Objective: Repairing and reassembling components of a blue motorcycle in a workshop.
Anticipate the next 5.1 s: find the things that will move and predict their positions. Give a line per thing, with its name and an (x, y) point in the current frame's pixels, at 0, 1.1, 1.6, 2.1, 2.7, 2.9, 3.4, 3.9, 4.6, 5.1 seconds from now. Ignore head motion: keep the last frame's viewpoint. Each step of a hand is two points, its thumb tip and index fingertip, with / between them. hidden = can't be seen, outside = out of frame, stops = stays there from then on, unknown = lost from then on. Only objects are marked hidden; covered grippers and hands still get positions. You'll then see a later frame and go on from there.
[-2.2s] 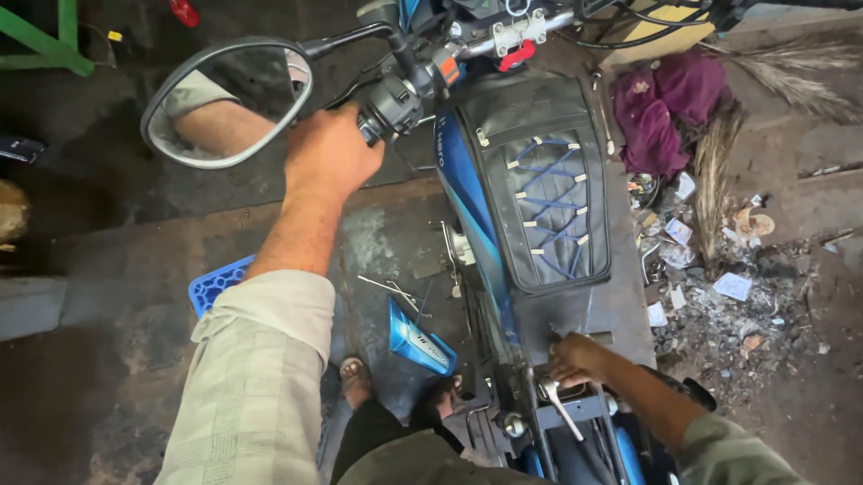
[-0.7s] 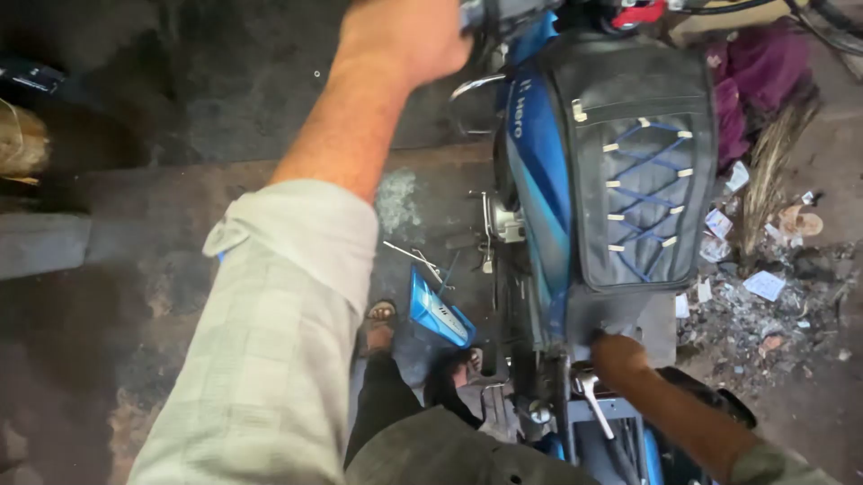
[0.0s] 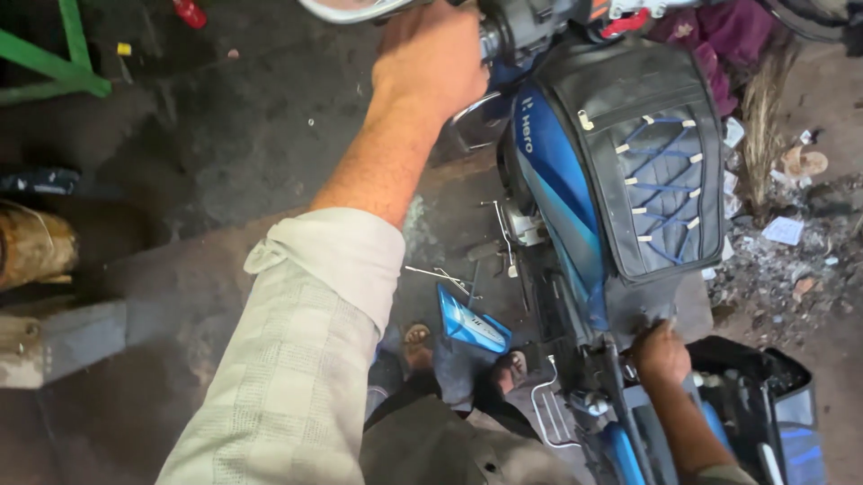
small metal bolt: (638, 325) (628, 319) (634, 319) (642, 319) (634, 323) (631, 325) (623, 328) (615, 327) (605, 325) (603, 328)
left hand: (473, 67)/(469, 24) (490, 65)/(475, 33) (488, 57)/(471, 28) (480, 63)/(463, 34) (478, 65)/(461, 32) (470, 70)/(452, 34) (451, 76)/(436, 23) (440, 81)/(435, 13) (437, 82)/(424, 31) (433, 83)/(419, 45)
right hand: (643, 330)/(662, 329) (634, 321)/(631, 323) (643, 336)/(648, 327) (642, 316)/(658, 329) (648, 346)/(636, 322) (645, 347)/(640, 319) (623, 327)/(635, 336) (616, 357)/(610, 338) (607, 326)/(610, 343) (603, 327)/(599, 334)

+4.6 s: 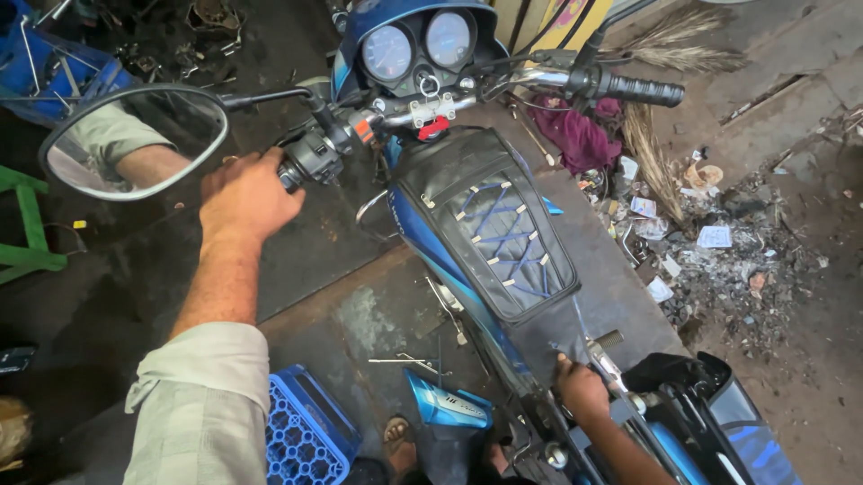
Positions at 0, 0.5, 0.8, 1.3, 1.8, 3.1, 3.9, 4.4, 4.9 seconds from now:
left hand: (298, 193)/(279, 159) (297, 195)/(280, 169) (297, 193)/(279, 167) (294, 200)/(275, 177) (292, 201)/(271, 174) stops
right hand: (561, 359)/(572, 376) (561, 362)/(557, 370) (561, 383)/(567, 378) (563, 367)/(578, 369) (560, 364)/(572, 369) (570, 362)/(560, 363) (569, 386)/(569, 375) (562, 363)/(549, 380) (560, 371)/(569, 379)

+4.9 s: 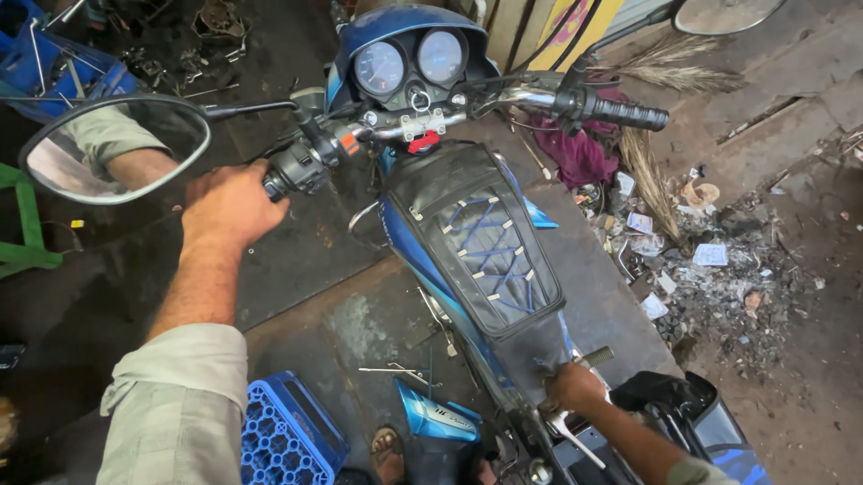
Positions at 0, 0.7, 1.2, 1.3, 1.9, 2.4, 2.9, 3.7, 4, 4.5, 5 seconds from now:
right hand: (549, 383)/(557, 391) (550, 375)/(539, 385) (552, 391)/(555, 387) (553, 392)/(556, 387) (546, 397)/(557, 377) (542, 384)/(559, 378) (560, 401)/(548, 378) (540, 384)/(554, 375) (554, 390)/(555, 375) (538, 383)/(548, 377) (546, 391)/(551, 369)

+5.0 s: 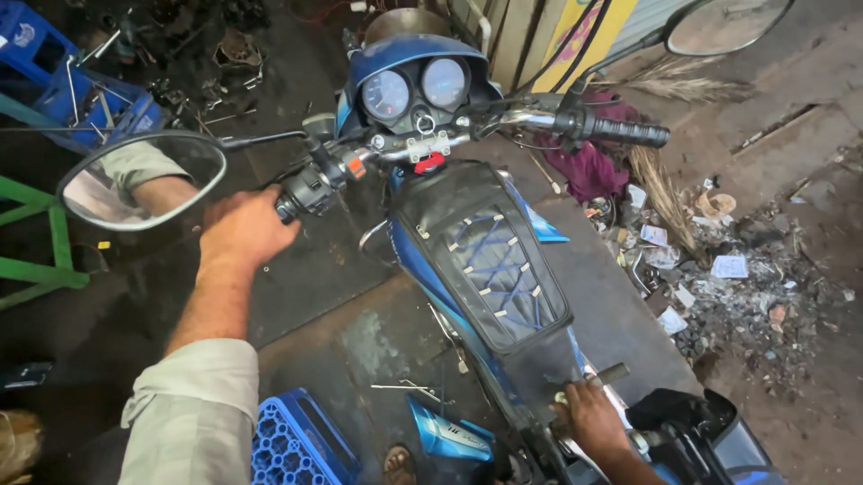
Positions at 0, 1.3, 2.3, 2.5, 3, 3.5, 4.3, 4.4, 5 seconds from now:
right hand: (561, 412)/(565, 389) (549, 407)/(569, 392) (552, 403)/(571, 397) (554, 403)/(566, 395) (580, 428)/(556, 394) (565, 409)/(562, 383) (557, 395)/(552, 406) (556, 400)/(556, 411) (559, 415)/(569, 411)

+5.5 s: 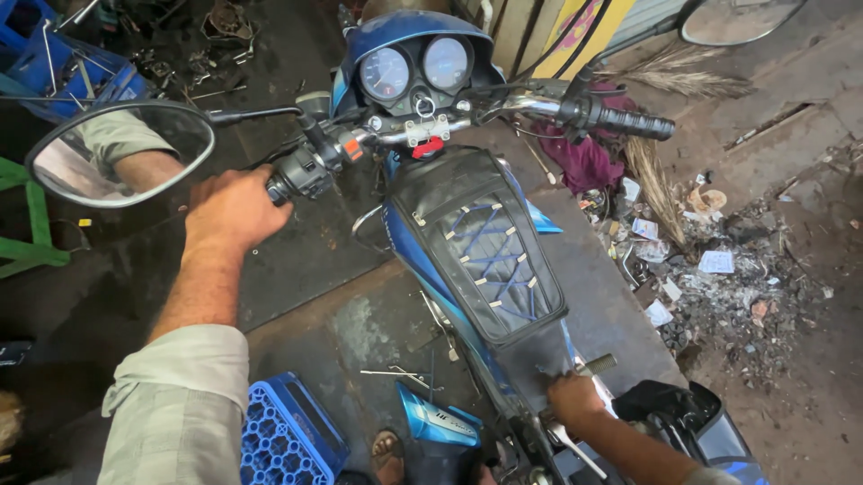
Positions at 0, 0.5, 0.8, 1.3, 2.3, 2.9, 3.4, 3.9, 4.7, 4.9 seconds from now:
left hand: (287, 207)/(270, 180) (287, 208)/(272, 182) (287, 208)/(271, 183) (287, 208)/(271, 181) (287, 202)/(271, 176) (286, 207)/(269, 179) (287, 207)/(270, 179) (289, 204)/(274, 177) (297, 197)/(281, 170) (300, 195)/(282, 170)
right hand: (564, 406)/(564, 397) (567, 408)/(560, 393) (543, 388)/(561, 399) (563, 405)/(552, 387) (557, 404)/(555, 387) (544, 395)/(561, 383) (548, 402)/(559, 390) (543, 389)/(563, 388) (560, 391)/(563, 381) (565, 395)/(559, 376)

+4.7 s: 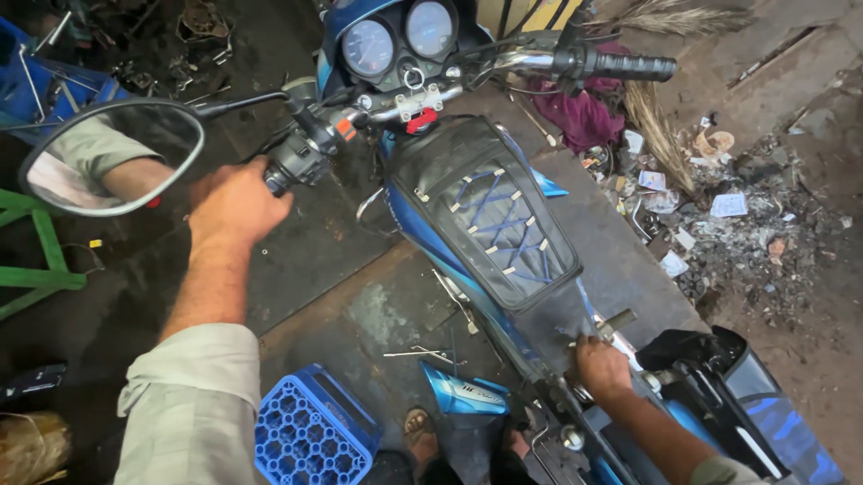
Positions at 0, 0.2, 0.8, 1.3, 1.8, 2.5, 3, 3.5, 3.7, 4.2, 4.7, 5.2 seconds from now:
right hand: (583, 354)/(585, 344) (589, 358)/(581, 339) (569, 342)/(589, 355) (584, 354)/(584, 339) (569, 349)/(591, 351) (587, 357)/(584, 342) (572, 345)/(588, 354) (590, 363)/(580, 351) (581, 369)/(576, 351) (576, 361)/(586, 337) stops

